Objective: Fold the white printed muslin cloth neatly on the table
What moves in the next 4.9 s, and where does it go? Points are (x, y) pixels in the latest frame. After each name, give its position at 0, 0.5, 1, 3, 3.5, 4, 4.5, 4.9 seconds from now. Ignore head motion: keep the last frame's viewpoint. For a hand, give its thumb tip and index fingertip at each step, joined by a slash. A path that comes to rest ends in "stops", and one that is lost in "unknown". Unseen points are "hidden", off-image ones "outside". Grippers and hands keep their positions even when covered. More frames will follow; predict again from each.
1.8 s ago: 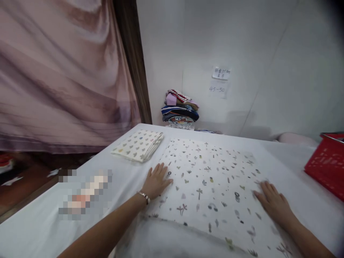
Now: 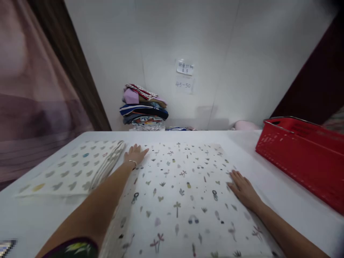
white printed muslin cloth: (182, 188) (180, 187) (180, 189) (174, 185) (177, 191) (181, 203) (180, 201) (179, 199)
left hand: (147, 150)/(140, 147) (145, 160)/(137, 154) (141, 170)/(137, 161) unknown
right hand: (228, 184)/(229, 174) (214, 156)/(215, 150) (235, 180)/(232, 170) outside/(289, 242) outside/(288, 244) outside/(252, 254) outside/(249, 249) outside/(249, 251)

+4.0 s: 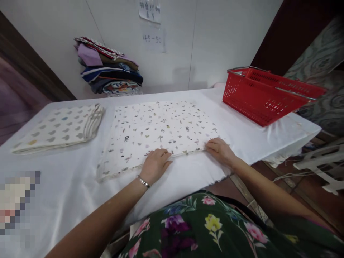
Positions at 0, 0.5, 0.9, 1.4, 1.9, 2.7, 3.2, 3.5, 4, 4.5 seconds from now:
left hand: (170, 160)/(170, 156) (170, 156)/(170, 154) (169, 155)/(170, 155) (169, 157)/(171, 156) (169, 159)/(170, 157) (106, 184)/(112, 179) (100, 173)/(100, 173) (102, 158)/(100, 159) (108, 157)/(103, 158) (108, 156)/(104, 158)
right hand: (207, 149)/(204, 147) (206, 149)/(203, 147) (206, 148)/(203, 147) (206, 148)/(203, 148) (196, 154)/(191, 145) (181, 166)/(172, 153) (156, 173)/(145, 161) (133, 150)/(128, 148) (113, 139)/(109, 143) (111, 139)/(112, 141)

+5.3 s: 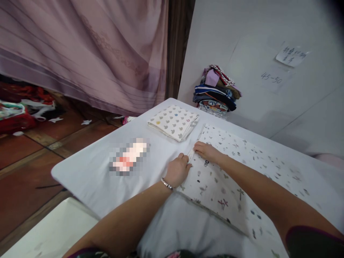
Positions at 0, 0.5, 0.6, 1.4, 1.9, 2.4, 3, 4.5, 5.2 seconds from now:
white printed muslin cloth: (250, 179) (250, 179) (250, 179) (249, 180) (248, 179) (247, 178) (245, 175) stops
right hand: (197, 151)/(194, 153) (196, 151)/(194, 153) (196, 151)/(194, 153) (197, 150)/(193, 151) (201, 140)/(198, 142) (200, 138)/(198, 140) (204, 135)/(200, 136) (205, 128)/(205, 128) (199, 136)/(201, 132)

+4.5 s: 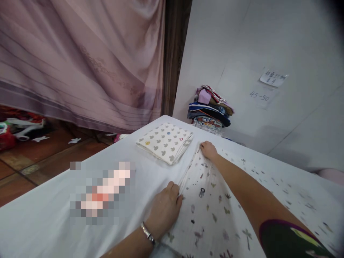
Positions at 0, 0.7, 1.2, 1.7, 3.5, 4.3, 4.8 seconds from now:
white printed muslin cloth: (252, 206) (250, 209) (256, 222) (260, 219) (259, 215) (272, 232) (274, 234)
right hand: (201, 146)/(201, 146) (194, 156)/(197, 151) (191, 173)/(195, 161) (191, 209)/(195, 187) outside outside outside

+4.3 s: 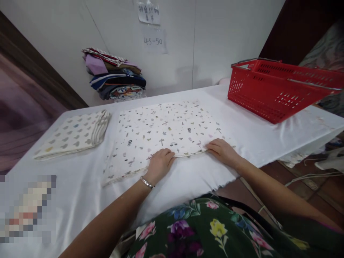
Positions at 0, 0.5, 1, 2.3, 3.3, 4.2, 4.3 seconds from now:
white printed muslin cloth: (161, 133) (163, 133) (163, 133) (163, 134) (164, 140) (166, 140) (164, 135)
left hand: (174, 158)/(174, 156) (171, 158)/(174, 158) (170, 161)/(174, 160) (163, 166)/(174, 157) unknown
right hand: (209, 150)/(204, 148) (210, 150)/(205, 149) (219, 152)/(210, 149) (230, 151)/(219, 147) (197, 103)/(198, 103) (172, 106)/(171, 102) (166, 110)/(164, 106)

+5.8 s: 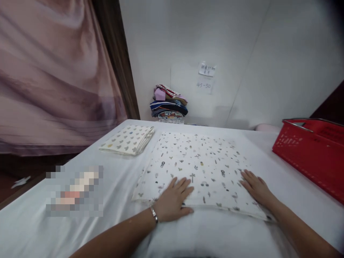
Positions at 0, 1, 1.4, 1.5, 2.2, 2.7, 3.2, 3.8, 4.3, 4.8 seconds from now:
white printed muslin cloth: (198, 166) (202, 170) (204, 173) (205, 172) (203, 172) stops
left hand: (193, 214)/(195, 189) (142, 187)/(141, 183) (159, 208)/(161, 204) (161, 205)/(162, 202) (160, 201)/(161, 202) (152, 203)/(156, 200) (144, 205)/(151, 201) (126, 202)/(130, 197) (136, 199)/(133, 202) (135, 198)/(132, 202)
right hand: (244, 183)/(242, 174) (219, 213)/(214, 207) (190, 211)/(188, 207) (191, 208)/(188, 207) (192, 205)/(188, 204) (191, 208)/(187, 208) (190, 212)/(187, 210) (188, 213)/(186, 209) (163, 206)/(166, 204) (140, 197)/(138, 195)

